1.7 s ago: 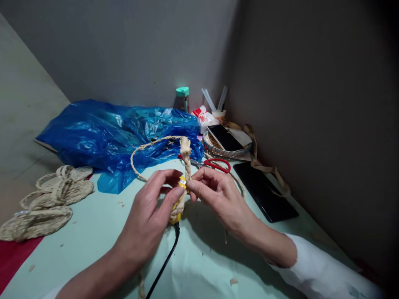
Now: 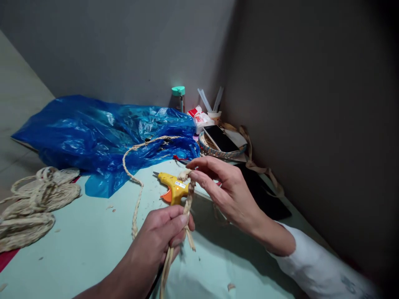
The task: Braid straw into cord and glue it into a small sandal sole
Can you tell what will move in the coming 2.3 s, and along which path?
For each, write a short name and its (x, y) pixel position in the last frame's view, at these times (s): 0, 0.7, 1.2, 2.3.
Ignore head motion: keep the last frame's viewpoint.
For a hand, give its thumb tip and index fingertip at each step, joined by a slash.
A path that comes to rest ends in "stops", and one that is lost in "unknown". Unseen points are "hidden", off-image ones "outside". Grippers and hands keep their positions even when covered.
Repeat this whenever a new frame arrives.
braided straw cord: (189, 202) (195, 191) (173, 174) (141, 164)
left hand: (191, 213)/(190, 227) (193, 220)/(195, 240) (173, 209)/(169, 224) (143, 185)/(148, 199)
right hand: (191, 173)/(187, 168) (205, 154)/(210, 171) (202, 157)/(190, 166) (170, 210)/(180, 224)

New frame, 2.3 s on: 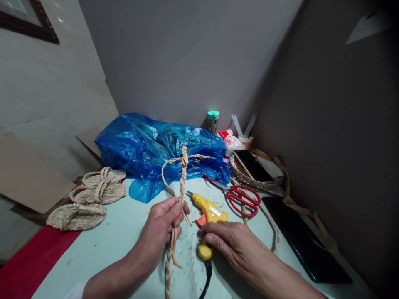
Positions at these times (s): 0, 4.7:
braided straw cord: (183, 180) (194, 189)
left hand: (184, 200)/(186, 214) (193, 212)/(194, 232)

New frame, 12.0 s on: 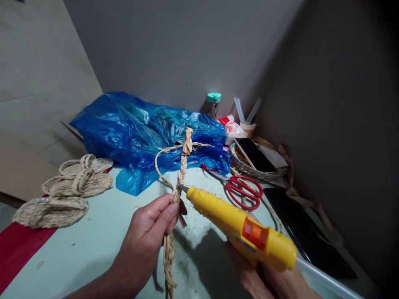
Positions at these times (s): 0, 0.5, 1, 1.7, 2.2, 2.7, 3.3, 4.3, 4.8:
braided straw cord: (181, 174) (184, 175) (175, 170) (171, 164) (207, 196) (227, 216) (216, 228) (212, 232) (220, 223)
yellow hot glue gun: hidden hidden (244, 207) (218, 214) (209, 205) stops
left hand: (180, 202)/(177, 222) (181, 202)/(177, 223) (176, 192)/(175, 207) (175, 185)/(173, 197) (204, 229)/(199, 250) (212, 251)/(205, 284) (211, 248)/(205, 280) (212, 251)/(209, 274) (203, 251)/(219, 274)

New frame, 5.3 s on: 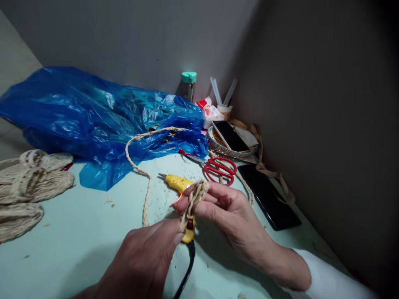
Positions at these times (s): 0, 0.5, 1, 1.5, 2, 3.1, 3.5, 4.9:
braided straw cord: (193, 204) (188, 201) (193, 200) (179, 188) (185, 191) (191, 189) (198, 184) (166, 185)
right hand: (191, 206)/(183, 200) (191, 200)/(179, 197) (186, 203)/(184, 201) (183, 208)/(177, 201) (181, 216)/(181, 217) (187, 210)/(195, 217) (191, 205)/(197, 211) (186, 223)/(177, 223)

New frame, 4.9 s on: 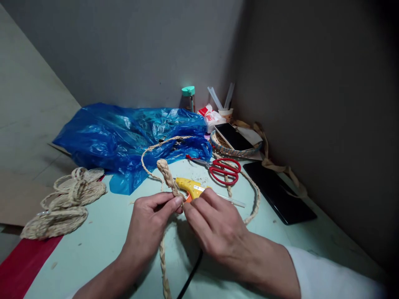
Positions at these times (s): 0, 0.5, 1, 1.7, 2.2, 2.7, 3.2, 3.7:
braided straw cord: (173, 184) (177, 184) (196, 197) (193, 184) (166, 172) (161, 169) (159, 169) (136, 158)
yellow hot glue gun: (194, 191) (194, 191) (194, 191) (194, 191) (194, 191) (194, 191) (193, 193) (186, 187)
left hand: (182, 197)/(180, 214) (188, 198)/(186, 209) (198, 206)/(200, 220) (185, 205)/(183, 222) (166, 188)/(168, 198) (162, 183)/(164, 195) (159, 180)/(162, 196) (140, 171)/(146, 182)
right hand: (191, 214)/(185, 216) (182, 232)/(173, 230) (193, 182)/(201, 200) (196, 188)/(205, 209) (250, 145)/(244, 162) (198, 211)/(194, 216) (190, 215)/(188, 220) (187, 209)/(187, 214)

